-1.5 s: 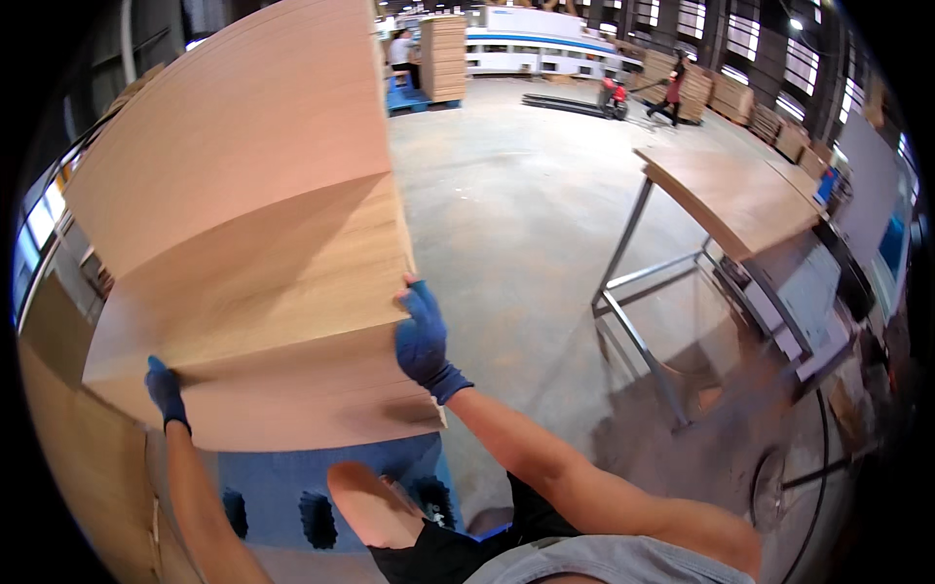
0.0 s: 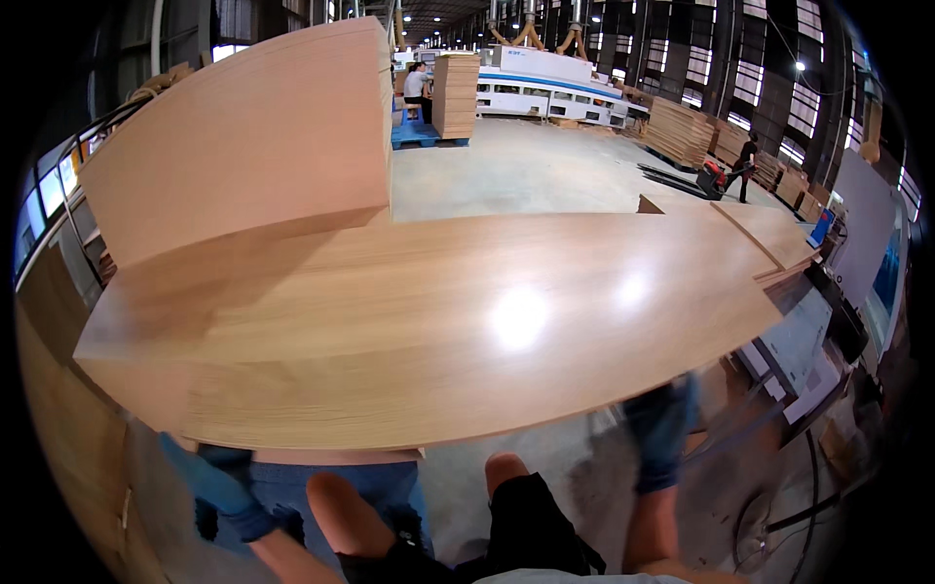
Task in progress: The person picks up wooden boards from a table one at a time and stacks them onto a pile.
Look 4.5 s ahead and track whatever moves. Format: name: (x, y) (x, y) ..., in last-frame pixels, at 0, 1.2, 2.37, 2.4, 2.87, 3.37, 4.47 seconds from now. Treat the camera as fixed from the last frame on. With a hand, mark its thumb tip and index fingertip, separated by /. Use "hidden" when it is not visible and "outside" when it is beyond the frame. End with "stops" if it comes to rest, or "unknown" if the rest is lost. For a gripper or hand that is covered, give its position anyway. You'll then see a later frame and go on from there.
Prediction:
light wood-grain board: (475, 324) (220, 302) (250, 285) (248, 283) (256, 300) (231, 293) (231, 293)
left hand: (183, 443)/(179, 419) (157, 350)/(154, 362) (154, 333)/(160, 358) (154, 333)/(160, 357) (144, 331)/(153, 357) (127, 355)/(123, 337) (157, 334)/(151, 352)
right hand: (667, 379)/(647, 363) (372, 320)/(382, 315) (367, 327)/(388, 332) (368, 330)/(389, 332) (364, 356)/(386, 323) (386, 439)/(387, 420) (424, 516)/(423, 522)

